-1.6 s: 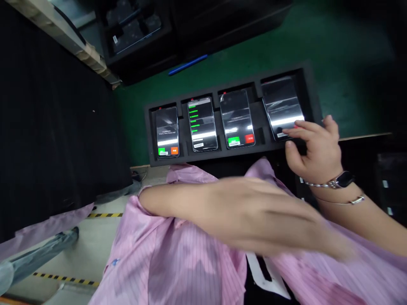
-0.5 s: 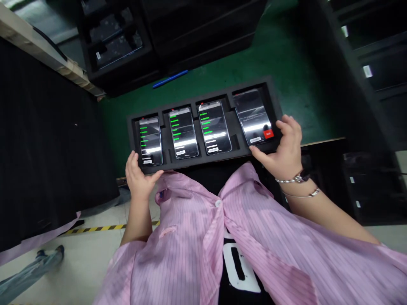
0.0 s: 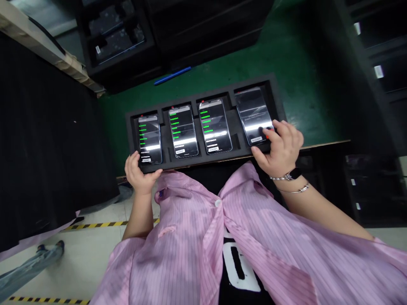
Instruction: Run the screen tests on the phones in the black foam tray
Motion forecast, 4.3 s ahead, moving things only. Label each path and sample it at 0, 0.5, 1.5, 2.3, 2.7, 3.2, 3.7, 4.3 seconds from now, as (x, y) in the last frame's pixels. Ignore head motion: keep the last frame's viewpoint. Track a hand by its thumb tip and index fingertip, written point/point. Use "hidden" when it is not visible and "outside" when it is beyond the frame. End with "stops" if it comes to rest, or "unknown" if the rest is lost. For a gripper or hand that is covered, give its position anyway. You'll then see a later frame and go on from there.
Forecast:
left hand: (163, 171)/(138, 154) (163, 171)/(139, 155) (185, 156)/(176, 142) (155, 165)/(142, 153) (147, 111)/(147, 109) (180, 85)/(176, 88) (138, 125)/(135, 117) (147, 122)/(141, 109)
right hand: (252, 148)/(262, 131) (252, 148)/(261, 131) (210, 161)/(212, 140) (251, 152)/(256, 132) (237, 86)/(246, 84) (199, 84)/(206, 88) (245, 118)/(243, 112) (239, 152)/(242, 137)

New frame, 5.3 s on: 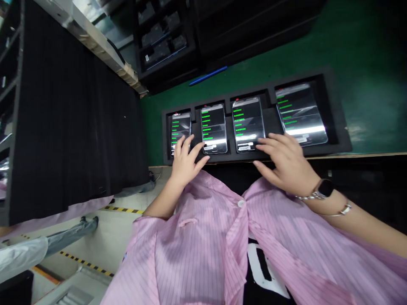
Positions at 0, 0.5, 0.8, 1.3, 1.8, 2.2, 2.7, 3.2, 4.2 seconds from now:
left hand: (208, 157)/(204, 145) (198, 153)/(193, 141) (175, 156)/(167, 145) (170, 159)/(155, 144) (175, 163)/(162, 145) (203, 166)/(194, 150) (214, 165)/(206, 149) (216, 149)/(206, 134) (197, 149)/(181, 131)
right hand: (257, 162)/(255, 148) (253, 163)/(252, 145) (292, 158)/(299, 139) (327, 144)/(369, 118) unknown

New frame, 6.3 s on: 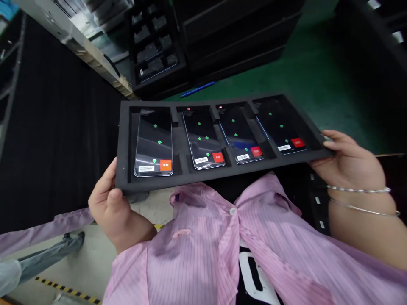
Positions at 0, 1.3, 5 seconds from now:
black foam tray with four phones: (219, 138) hidden outside
left hand: (119, 185)/(116, 160) (208, 132)/(201, 112) (157, 191)/(160, 192)

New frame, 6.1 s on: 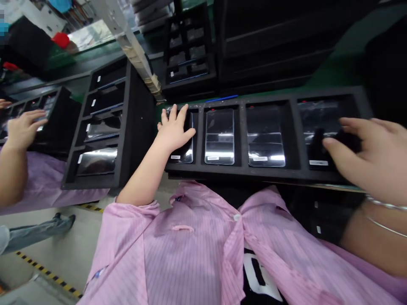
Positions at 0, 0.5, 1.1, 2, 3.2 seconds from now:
left hand: (192, 132)/(187, 105) (209, 124)/(202, 92) (231, 124)/(239, 99) (212, 168)/(209, 150) (218, 152)/(208, 125)
right hand: (328, 140)/(342, 122) (353, 129)/(364, 100) (259, 144)/(271, 122) (279, 165)/(279, 148) (272, 149)/(277, 126)

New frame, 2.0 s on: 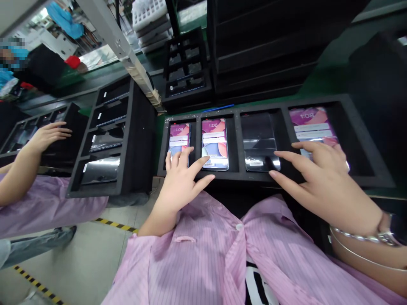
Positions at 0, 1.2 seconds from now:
left hand: (211, 175)/(207, 158) (216, 160)/(205, 134)
right hand: (275, 171)/(274, 154) (267, 155)/(270, 134)

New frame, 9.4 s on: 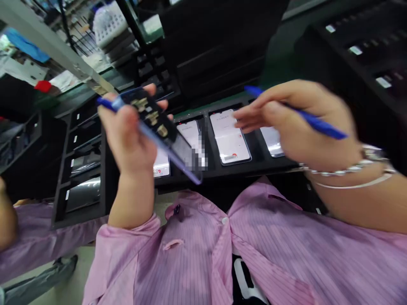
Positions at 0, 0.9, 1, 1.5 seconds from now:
blue stylus pen: hidden (267, 83) (267, 88) (255, 81)

